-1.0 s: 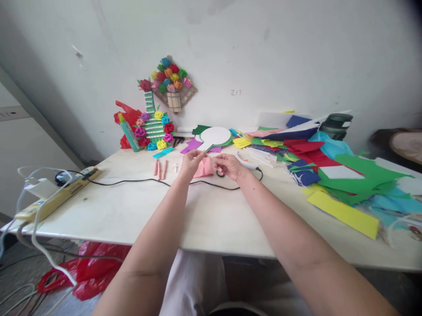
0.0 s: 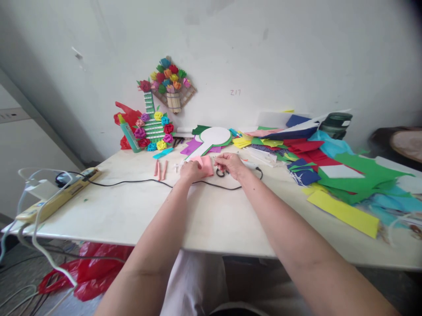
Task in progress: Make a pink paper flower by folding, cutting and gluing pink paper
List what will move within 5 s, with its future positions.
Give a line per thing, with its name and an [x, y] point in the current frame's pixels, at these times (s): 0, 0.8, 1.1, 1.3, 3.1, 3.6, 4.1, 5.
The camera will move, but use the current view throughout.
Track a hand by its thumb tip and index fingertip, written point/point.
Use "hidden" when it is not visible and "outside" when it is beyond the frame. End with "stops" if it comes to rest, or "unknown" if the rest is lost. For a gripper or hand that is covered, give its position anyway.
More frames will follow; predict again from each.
pink paper strip: [206, 167] [204, 166] [203, 166] [199, 165] [200, 165] [203, 165] [208, 177] [207, 178]
left hand: [208, 174]/[201, 169] [200, 170]/[200, 169] [196, 159]/[195, 159] [194, 154]/[192, 155] unknown
right hand: [215, 159]/[217, 161] [215, 172]/[209, 171] [211, 171]/[209, 171] [204, 174]/[204, 175] [205, 177]/[203, 175] [201, 172]/[201, 172] [206, 168]/[207, 172] [208, 161]/[207, 167]

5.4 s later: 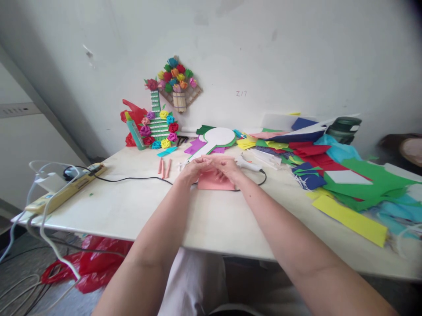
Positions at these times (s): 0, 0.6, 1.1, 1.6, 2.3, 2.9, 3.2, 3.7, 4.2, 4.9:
pink paper strip: [213, 177] [214, 176] [214, 173] [213, 175] [214, 173] [215, 170] stops
left hand: [210, 163]/[209, 164] [213, 164]/[214, 165] [207, 159]/[210, 158] [208, 159]/[211, 162] [208, 159]/[208, 159] [207, 163]/[205, 146] [207, 162]/[206, 146] [209, 160]/[207, 147] [210, 160]/[211, 153] [210, 160]/[210, 153]
right hand: [210, 161]/[215, 169] [209, 162]/[216, 168] [217, 159]/[218, 161] [211, 162]/[211, 164] [215, 158]/[219, 165] [227, 152]/[229, 152] [228, 155]/[226, 146] [231, 157]/[224, 152] [264, 156]/[262, 153] [265, 164]/[266, 162]

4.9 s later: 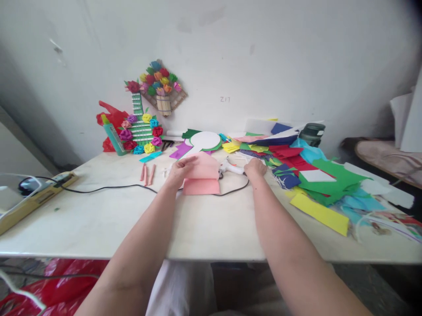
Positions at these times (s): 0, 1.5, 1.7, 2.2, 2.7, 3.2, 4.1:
right hand: [249, 167]/[250, 165] [206, 163]/[206, 164] [205, 163]/[205, 164] [205, 164]/[205, 166] [206, 164]/[205, 164] [205, 166]/[204, 163] [209, 159]/[209, 160]

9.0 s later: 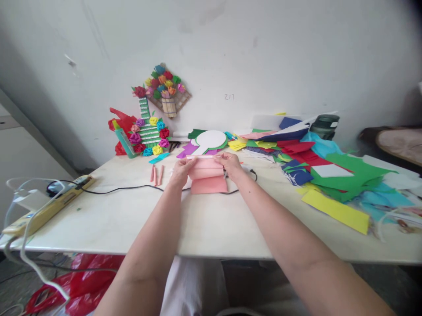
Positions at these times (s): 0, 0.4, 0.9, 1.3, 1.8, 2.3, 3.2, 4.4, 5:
white hot glue gun: [247, 169] [247, 169] [247, 169] [247, 169] [241, 166] [237, 163] hidden [226, 152] [226, 152]
right hand: [214, 158]/[215, 157] [213, 158]/[215, 157] [215, 157]/[215, 157] [215, 158]/[216, 157] [224, 154]/[222, 156] [237, 167]/[238, 161] unknown

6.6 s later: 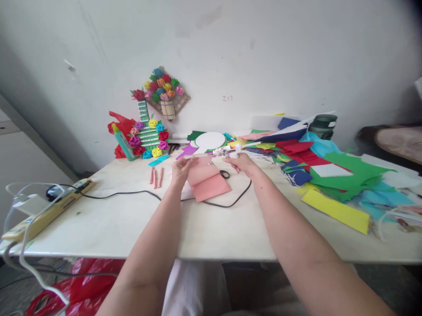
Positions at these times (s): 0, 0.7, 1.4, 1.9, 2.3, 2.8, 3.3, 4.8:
white hot glue gun: [229, 152] [231, 152] [220, 154] [224, 154] [221, 154] stops
right hand: [223, 159]/[231, 161] [225, 158]/[232, 160] [213, 161]/[220, 164] [217, 160]/[223, 162] [215, 161]/[219, 163] [214, 160]/[219, 162] [210, 163]/[216, 165] [211, 162]/[217, 164]

